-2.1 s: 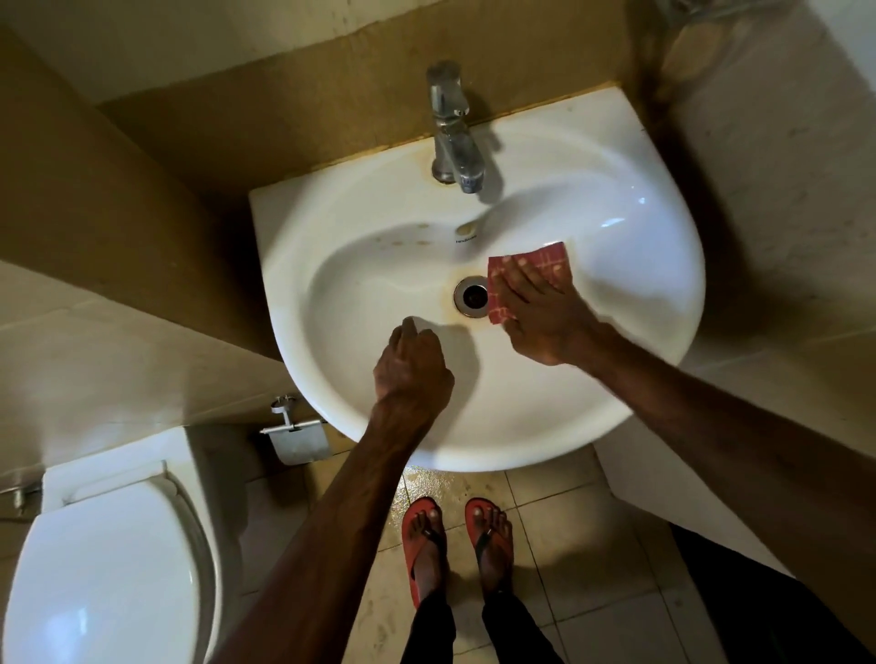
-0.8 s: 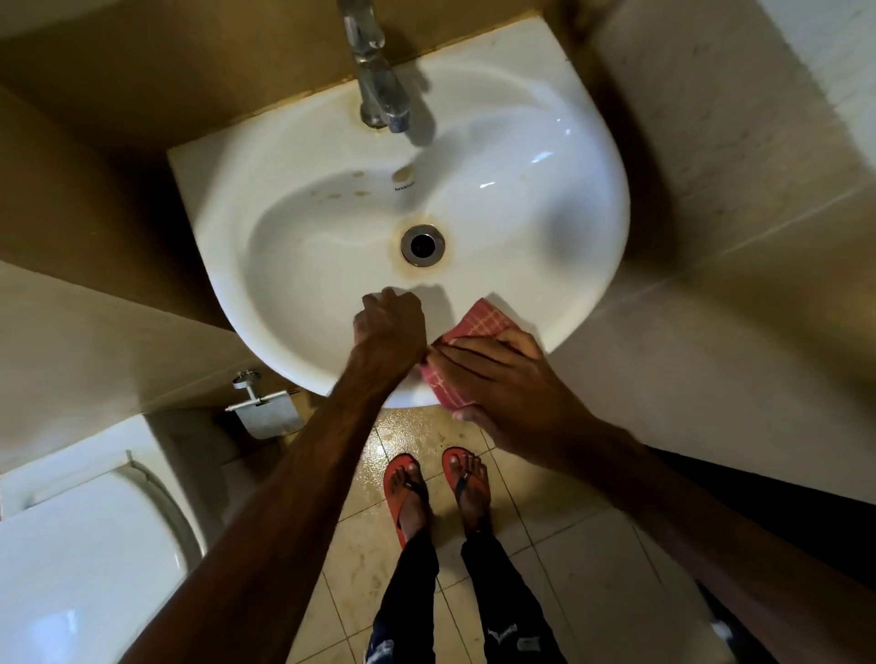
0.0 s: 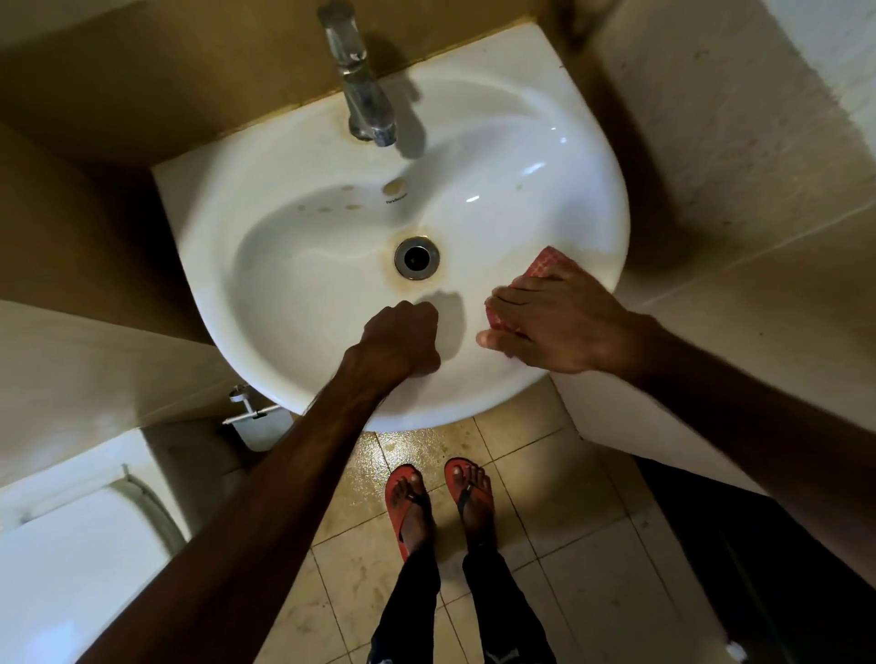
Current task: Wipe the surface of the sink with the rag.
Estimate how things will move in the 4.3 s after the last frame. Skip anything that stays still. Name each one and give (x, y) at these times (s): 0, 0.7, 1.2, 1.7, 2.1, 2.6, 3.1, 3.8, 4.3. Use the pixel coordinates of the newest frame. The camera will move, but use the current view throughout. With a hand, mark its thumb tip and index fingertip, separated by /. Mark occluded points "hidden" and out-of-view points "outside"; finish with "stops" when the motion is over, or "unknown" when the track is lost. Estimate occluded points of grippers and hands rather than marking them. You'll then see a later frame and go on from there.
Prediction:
red checked rag: (538, 288) (497, 276) (559, 284) (454, 238) (507, 247) (587, 265) (603, 199) (591, 183) (525, 212)
left hand: (425, 348)/(420, 331) (415, 352)/(421, 340) (425, 348)/(411, 346) (425, 352)/(426, 331) (424, 349)/(427, 325) (465, 331)/(460, 303) (476, 333)/(475, 307) (477, 329)/(479, 292) (451, 320)/(448, 294)
right hand: (485, 330)/(500, 310) (474, 294)/(473, 281) (514, 317)/(526, 305) (429, 279)/(425, 238) (487, 286)/(490, 257) (545, 304)/(550, 266) (578, 232)/(633, 175) (585, 233)/(598, 159) (494, 261)/(499, 208)

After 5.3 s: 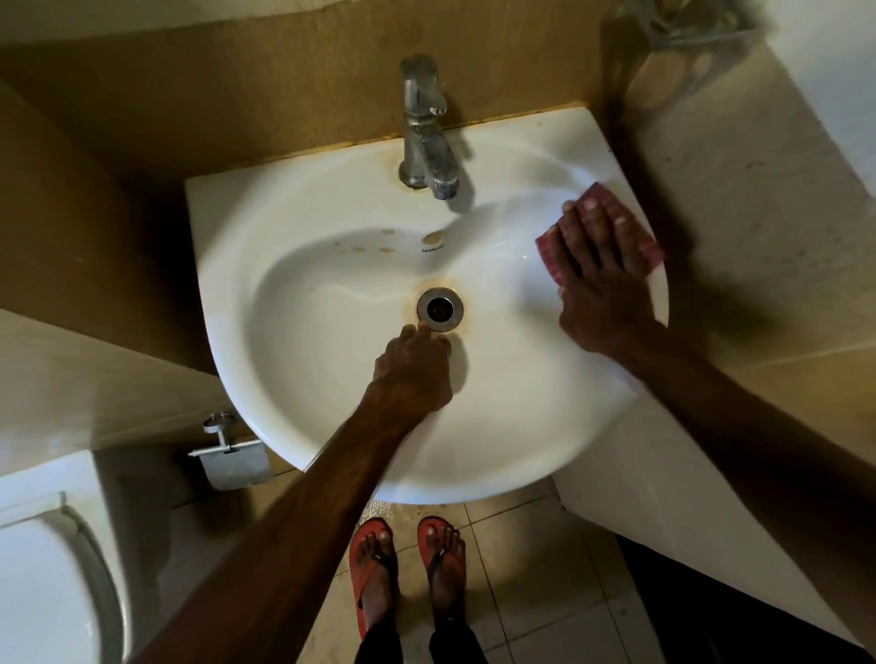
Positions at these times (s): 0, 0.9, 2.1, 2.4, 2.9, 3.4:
red checked rag: (600, 237) (627, 262) (601, 172) (580, 115) (593, 172) (611, 226)
left hand: (443, 376)/(441, 346) (444, 374)/(440, 352) (531, 382)/(539, 307) (531, 382)/(539, 307) (532, 379)/(534, 307) (535, 378)/(537, 296)
right hand: (572, 283)/(563, 224) (605, 321)/(596, 268) (602, 205)/(613, 177) (572, 145)/(590, 128) (593, 196)/(613, 151) (601, 265)/(600, 210)

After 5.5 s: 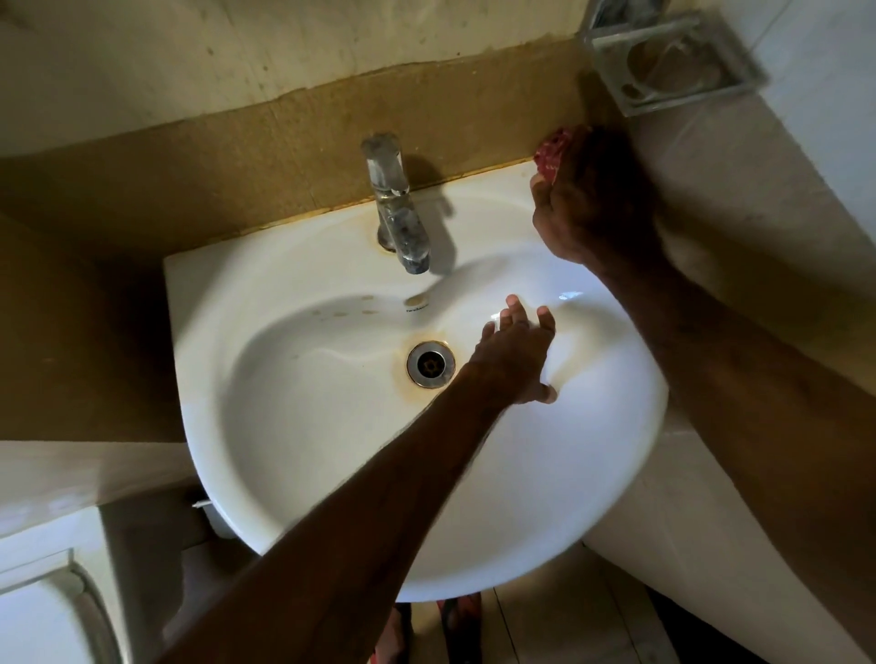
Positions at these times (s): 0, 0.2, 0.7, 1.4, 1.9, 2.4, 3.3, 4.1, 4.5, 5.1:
red checked rag: (558, 156) (549, 196) (567, 235) (473, 202) (472, 217) (506, 233) (555, 221) (422, 315) (427, 307) (488, 236)
left hand: (552, 395)/(538, 310) (550, 395)/(541, 311) (551, 394)/(542, 307) (432, 376)/(440, 326) (390, 340)/(388, 288) (373, 353)/(373, 284) (360, 351)/(375, 294) (359, 349)/(364, 303) (353, 355)/(367, 299) (373, 334)/(372, 289)
right hand: (542, 182)/(578, 144) (545, 227)/(571, 175) (571, 262)/(584, 199) (476, 221)/(482, 174) (430, 243)/(425, 198) (484, 246)/(485, 206) (556, 257)/(542, 201) (438, 310)/(437, 296) (467, 282)/(440, 297) (491, 247)/(511, 208)

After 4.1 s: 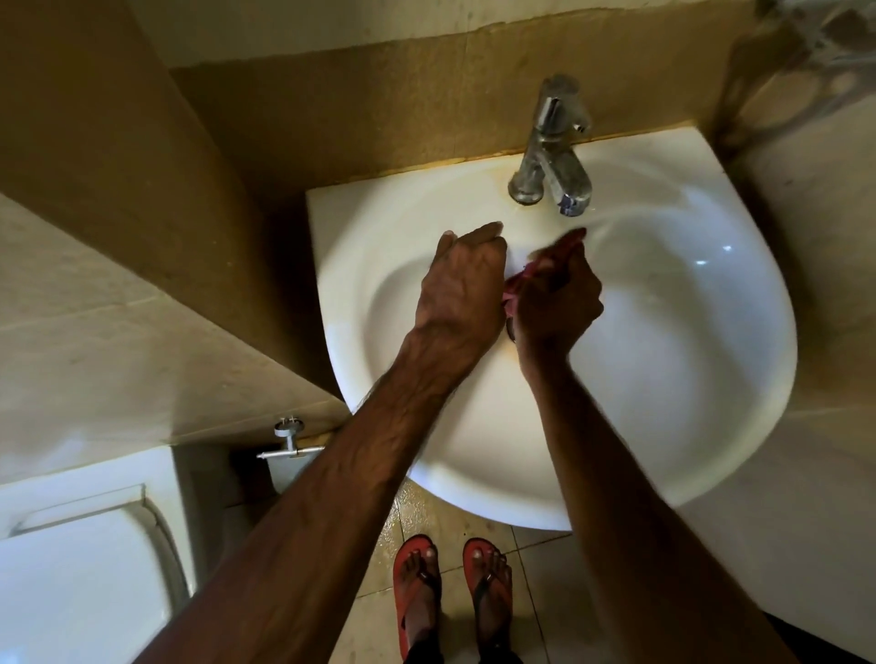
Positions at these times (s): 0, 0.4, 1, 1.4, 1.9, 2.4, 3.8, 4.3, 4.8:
red checked rag: (543, 270) (554, 259) (648, 183) (624, 185) (686, 167) (651, 166) (481, 201) (599, 208) (491, 261)
left hand: (496, 289)/(501, 247) (487, 296)/(502, 243) (512, 275)/(510, 234) (509, 296)/(515, 227) (490, 283)/(516, 226) (488, 280)/(520, 217) (401, 272)/(416, 244) (393, 292)/(415, 255) (388, 306)/(413, 249)
right hand: (564, 263)/(559, 252) (601, 236)/(568, 250) (651, 193)/(675, 157) (601, 223)/(586, 188) (666, 196)/(666, 150) (635, 193)/(615, 160) (488, 243)/(462, 185) (580, 224)/(561, 215) (515, 306)/(473, 257)

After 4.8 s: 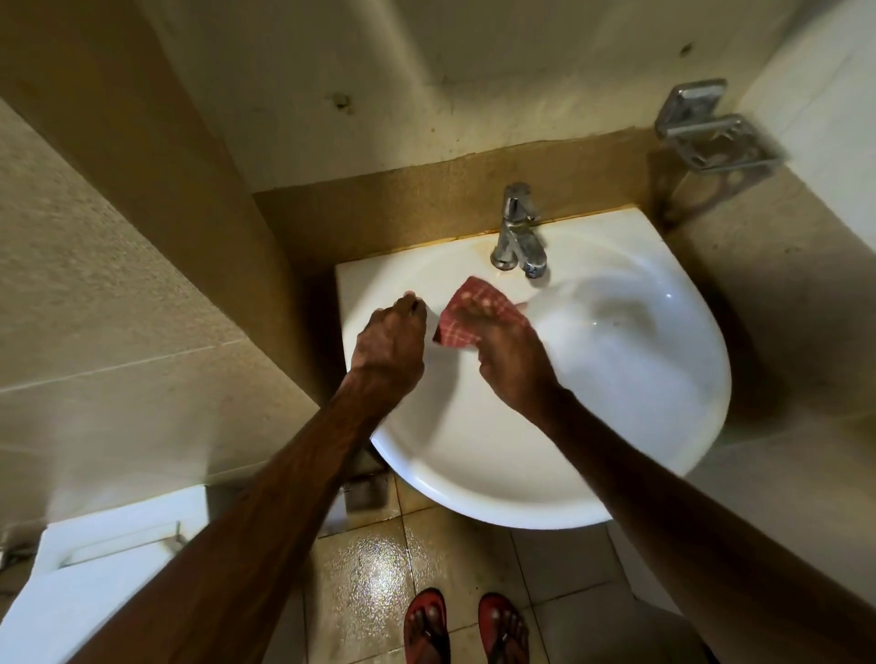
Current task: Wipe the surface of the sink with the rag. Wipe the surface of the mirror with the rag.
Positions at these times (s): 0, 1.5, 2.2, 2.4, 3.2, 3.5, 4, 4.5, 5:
red checked rag: (478, 314) (590, 403) (645, 258) (567, 300) (412, 322) (382, 363) (426, 258) hidden hidden
left hand: (396, 350)/(415, 306) (535, 450)/(550, 411) (405, 361)/(402, 300) (367, 362)/(382, 305) (335, 367)/(350, 322) (314, 345)/(327, 305) (372, 186)/(385, 207) unknown
right hand: (499, 349)/(463, 311) (600, 379)/(570, 373) (617, 276)/(640, 248) (560, 293)/(566, 298) (392, 320)/(427, 305) (387, 381)/(380, 356) (544, 197)/(467, 208) unknown

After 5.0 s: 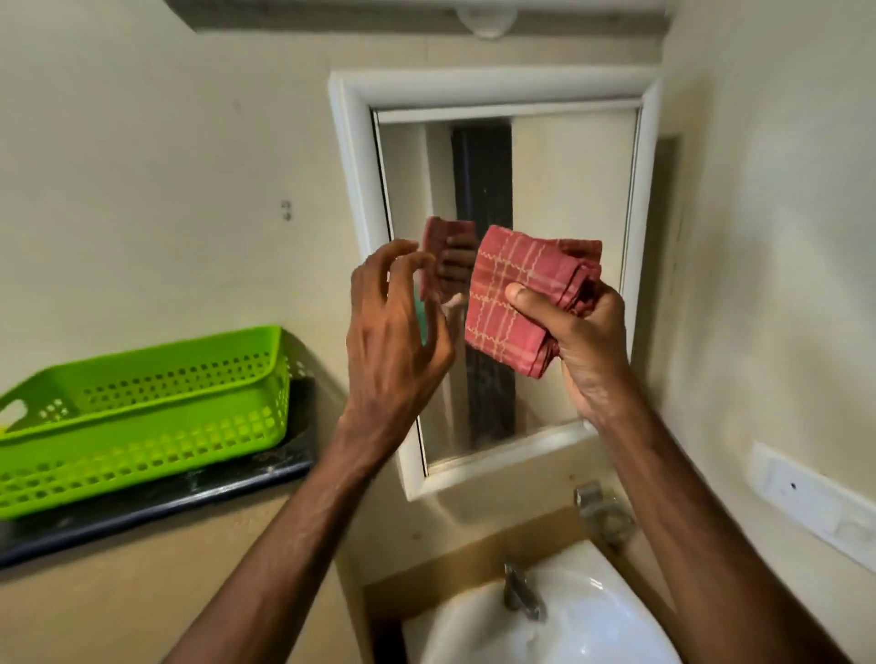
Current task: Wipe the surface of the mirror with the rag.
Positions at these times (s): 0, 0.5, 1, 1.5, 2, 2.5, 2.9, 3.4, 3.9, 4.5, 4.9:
red checked rag: (530, 298) (494, 23) (389, 93) (452, 139) (363, 151) (565, 141) (472, 136) (639, 115) (635, 132) (476, 180) (513, 165)
left hand: (440, 299)/(423, 264) (373, 172)/(333, 121) (371, 176)/(342, 140) (335, 179)/(338, 140) (326, 188)/(337, 158) (389, 158)/(346, 84) (384, 188)/(347, 87) (392, 167)/(352, 92) (393, 176)/(352, 108) (372, 195)/(344, 102) (343, 216)/(338, 97)
right hand: (517, 295)/(532, 269) (457, 45)/outside (383, 151)/(360, 29) (440, 176)/(443, 89) (362, 191)/(333, 104) (563, 151)/(562, 93) (464, 176)/(458, 88) (623, 138)/(648, 71) (624, 155)/(649, 86) (459, 209)/(477, 143) (499, 195)/(523, 125)

